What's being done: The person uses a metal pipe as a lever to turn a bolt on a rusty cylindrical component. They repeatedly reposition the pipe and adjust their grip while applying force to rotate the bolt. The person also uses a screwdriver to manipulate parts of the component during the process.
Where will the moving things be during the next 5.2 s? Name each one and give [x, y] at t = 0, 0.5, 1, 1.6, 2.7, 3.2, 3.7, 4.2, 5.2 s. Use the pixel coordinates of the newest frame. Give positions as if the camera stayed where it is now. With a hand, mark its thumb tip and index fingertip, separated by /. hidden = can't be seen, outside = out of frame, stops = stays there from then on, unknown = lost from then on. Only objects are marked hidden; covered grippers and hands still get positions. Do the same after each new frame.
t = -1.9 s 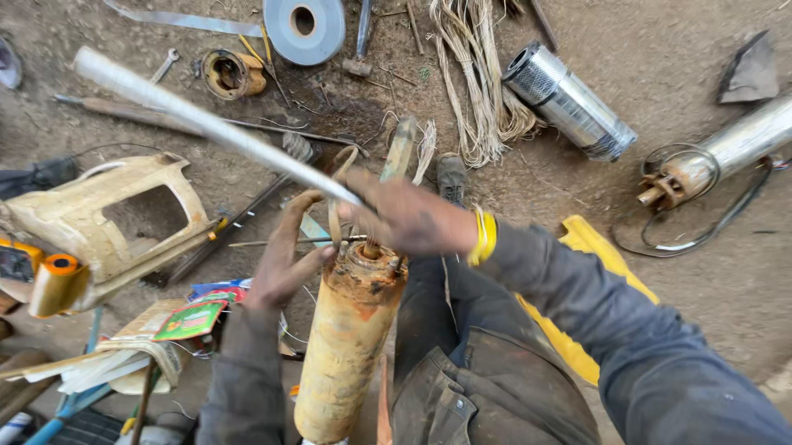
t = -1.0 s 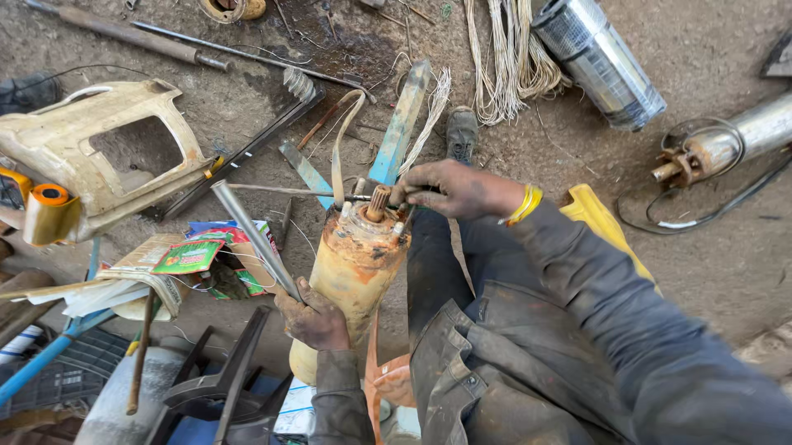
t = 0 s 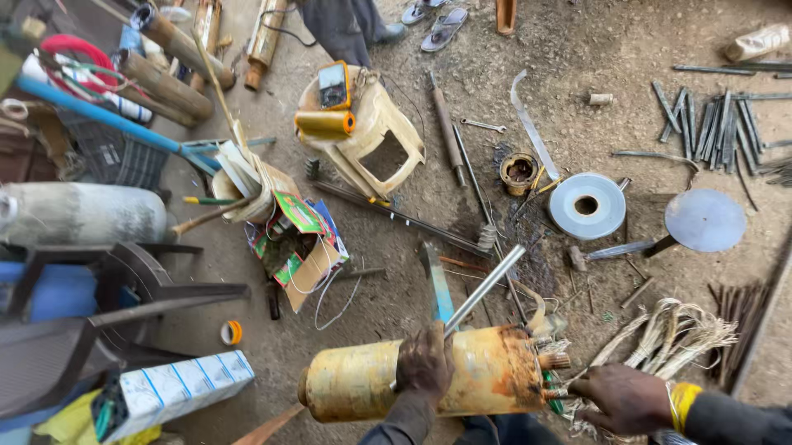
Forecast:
silver metal pipe: [460, 311] [467, 314] [458, 312] [453, 307] [429, 319] [436, 313] [448, 299] [717, 340] [684, 363]
rusty yellow cylindrical motor: [421, 375] [427, 380] [406, 382] [404, 376] [407, 371] [400, 375] stops
L-shaped hex key: hidden hidden hidden hidden hidden [609, 386] [605, 360] [663, 422] [627, 326]
left hand: [450, 338]/[439, 325] [452, 336]/[442, 326] [443, 337]/[430, 330] [438, 335]/[425, 327] [427, 339]/[415, 328] [427, 342]/[415, 331] [436, 336]/[421, 330] [644, 431]/[621, 398] [619, 352]/[617, 371]
right hand: [579, 404]/[573, 390] [589, 391]/[598, 386] [594, 419]/[592, 397] [598, 418]/[602, 400] [586, 404]/[597, 393] [622, 403]/[614, 395] [616, 374]/[612, 377] [672, 387]/[636, 387] [701, 391]/[703, 392]

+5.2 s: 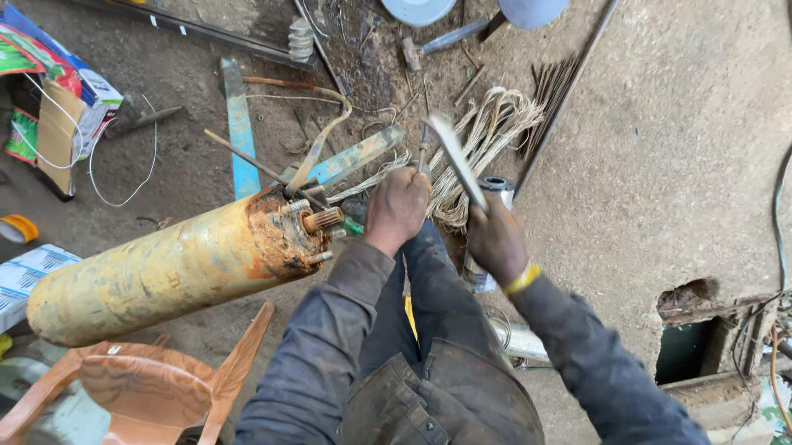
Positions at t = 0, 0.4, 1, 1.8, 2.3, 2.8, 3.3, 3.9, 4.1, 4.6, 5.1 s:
silver metal pipe: [468, 179] [450, 192] [499, 226] [351, 169] [354, 168] [352, 169] [350, 167] [408, 176] [401, 189] [408, 206] [428, 315]
rusty yellow cylindrical motor: [179, 266] [179, 266] [179, 266] [197, 263] [197, 265] [200, 263] [207, 261] [167, 267] [160, 264] [158, 264] [189, 256]
L-shaped hex key: [423, 148] [442, 184] [474, 244] [323, 211] [318, 212] [317, 208] [315, 206] [329, 199] [329, 199] [332, 199] [354, 208]
left hand: [413, 180]/[415, 196] [410, 182]/[418, 199] [462, 247]/[458, 238] [242, 208]/[246, 188] [239, 217]/[249, 200] [239, 219]/[251, 204] [252, 209]/[258, 195] [313, 214]/[315, 202] [320, 210]/[319, 198] [319, 205]/[322, 190] [319, 213]/[359, 193]
right hand: [476, 205]/[480, 202] [468, 212]/[472, 204] [478, 254]/[467, 250] [356, 215]/[366, 206] [348, 204]/[360, 208] [345, 200]/[360, 202] [336, 192]/[361, 193] [402, 202]/[391, 226] [398, 233]/[392, 247] [411, 249]/[407, 265] [452, 367]/[441, 368]

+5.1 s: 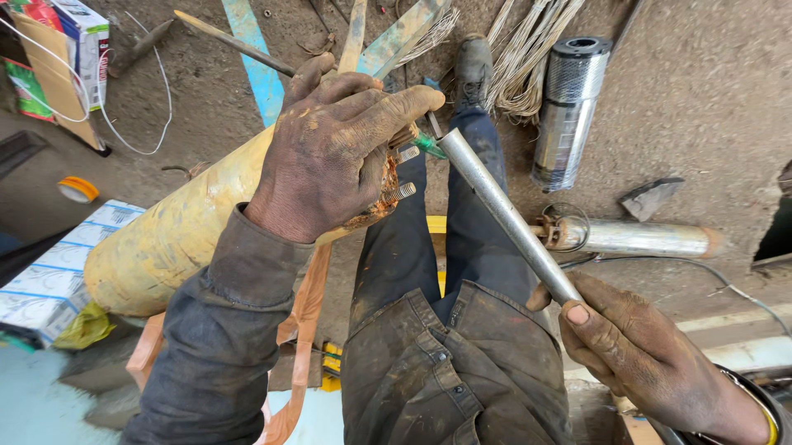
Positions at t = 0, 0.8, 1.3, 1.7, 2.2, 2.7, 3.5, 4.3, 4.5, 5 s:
silver metal pipe: [532, 247] [537, 268] [519, 271] [513, 272] [497, 250] [459, 241] [447, 220] [457, 197] [458, 193] [417, 123]
rusty yellow cylindrical motor: [229, 216] [307, 194] stops
green-handled screwdriver: [285, 70] [320, 79] [323, 68] [315, 74] [305, 80] [301, 90] [293, 102] [319, 95] [323, 95] [406, 176]
L-shaped hex key: [432, 121] [381, 127] [373, 131] [367, 132] [374, 129] [353, 140] [348, 158] [373, 149] [378, 147] hidden
left hand: [379, 137]/[439, 95] outside/[250, 8] outside unknown
right hand: [577, 312]/[554, 308] [548, 283]/[514, 287] [526, 297]/[503, 282] [520, 295]/[497, 286] [507, 284]/[512, 243] [483, 326]/[496, 349] [481, 276]/[489, 274] [485, 243]/[489, 244] [483, 239]/[483, 233] [436, 129]/[430, 102]

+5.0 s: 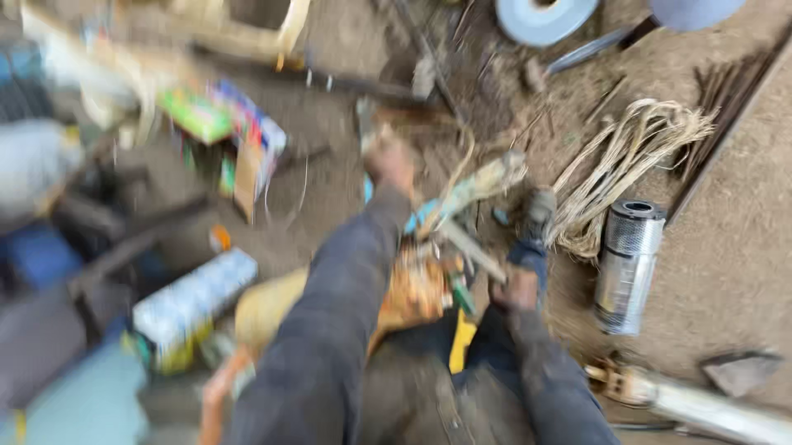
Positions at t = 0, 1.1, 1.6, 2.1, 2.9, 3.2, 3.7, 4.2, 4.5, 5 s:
silver metal pipe: [475, 252] [566, 401] [524, 348] [519, 313] [530, 301] [521, 277] [499, 231] [570, 138] [498, 172] [540, 202]
green-handled screwdriver: [458, 290] [432, 224] [427, 225] [422, 226] [425, 222] [417, 214] [412, 214] [417, 214] [415, 213] [399, 200]
L-shaped hex key: hidden [475, 259] [458, 256] [460, 272] [481, 288] [477, 286] [465, 284] [447, 263] [434, 260] [457, 236]
left hand: [344, 94]/[348, 110] [380, 132]/[387, 145] unknown
right hand: [489, 260]/[488, 240] outside [541, 431]/[546, 398] [530, 360]/[533, 354] [516, 301]/[521, 305] [514, 265]/[518, 269] [475, 172]/[479, 175] [479, 119]/[477, 133] [461, 245]/[458, 233] [487, 238]/[473, 238]

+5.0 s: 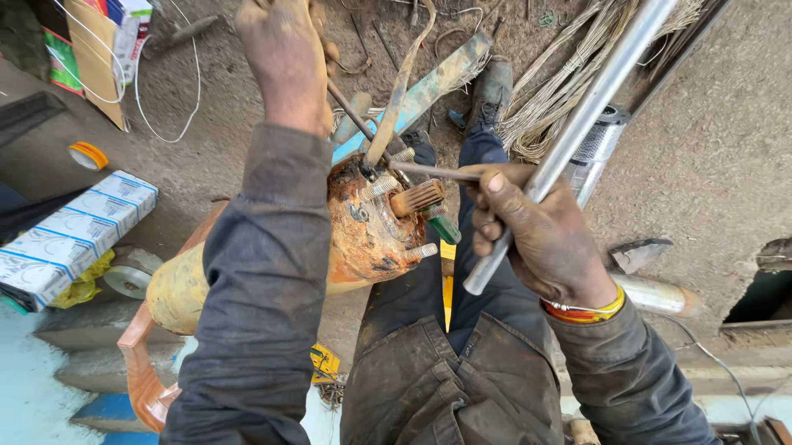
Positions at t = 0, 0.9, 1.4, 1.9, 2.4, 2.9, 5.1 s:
silver metal pipe: [575, 130] [361, 104] [373, 103] [419, 75] outside [303, 104] hidden
green-handled screwdriver: [350, 114] [354, 122] [362, 122] [361, 103] outside outside hidden
L-shaped hex key: [439, 172] [369, 178] [365, 168] [383, 164] [350, 182] [357, 201] hidden
left hand: outside/[309, 19] [301, 33]/[318, 46] [304, 18]/[325, 22] [346, 30]/[356, 18] outside outside outside/[304, 4]
right hand: [494, 182]/[468, 177] [387, 210]/[392, 183] [382, 213]/[392, 189] [390, 205]/[408, 191] [436, 48]/[446, 107] outside/[309, 52] [13, 6]/outside

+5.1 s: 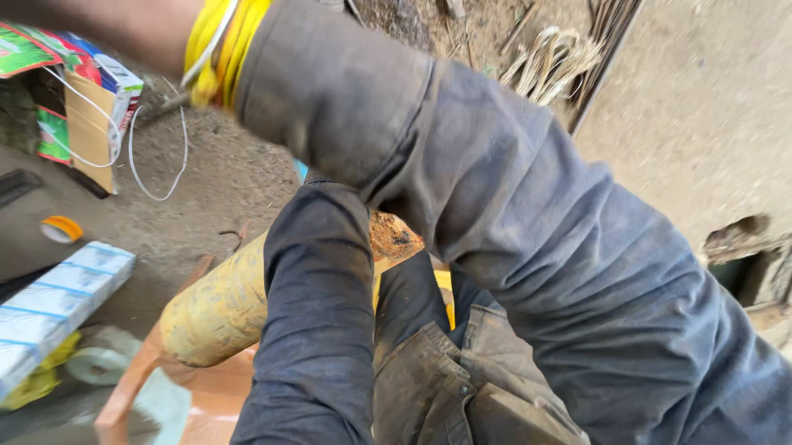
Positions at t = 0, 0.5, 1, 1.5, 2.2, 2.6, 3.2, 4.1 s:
silver metal pipe: hidden [376, 261] [440, 304] [450, 289] [572, 334] [510, 295] [503, 236] [467, 155]
green-handled screwdriver: hidden [350, 135] [332, 130] [336, 132] [353, 110] stops
L-shaped hex key: hidden [403, 165] [347, 171] [338, 180] [390, 208] [380, 198] [439, 138] [398, 146]
left hand: [295, 32]/[308, 52] [275, 20]/[312, 61] [260, 28]/[291, 52] [254, 23]/[293, 63] [400, 221]/[381, 188] [412, 231]/[384, 192] [461, 176]/[425, 162] [425, 146]/[419, 127]
right hand: [112, 43]/[125, 27] outside outside/[507, 441] [558, 373]/[522, 345] [666, 352]/[638, 376] [549, 285]/[521, 308] [467, 201]/[478, 173] [418, 155]/[421, 142]

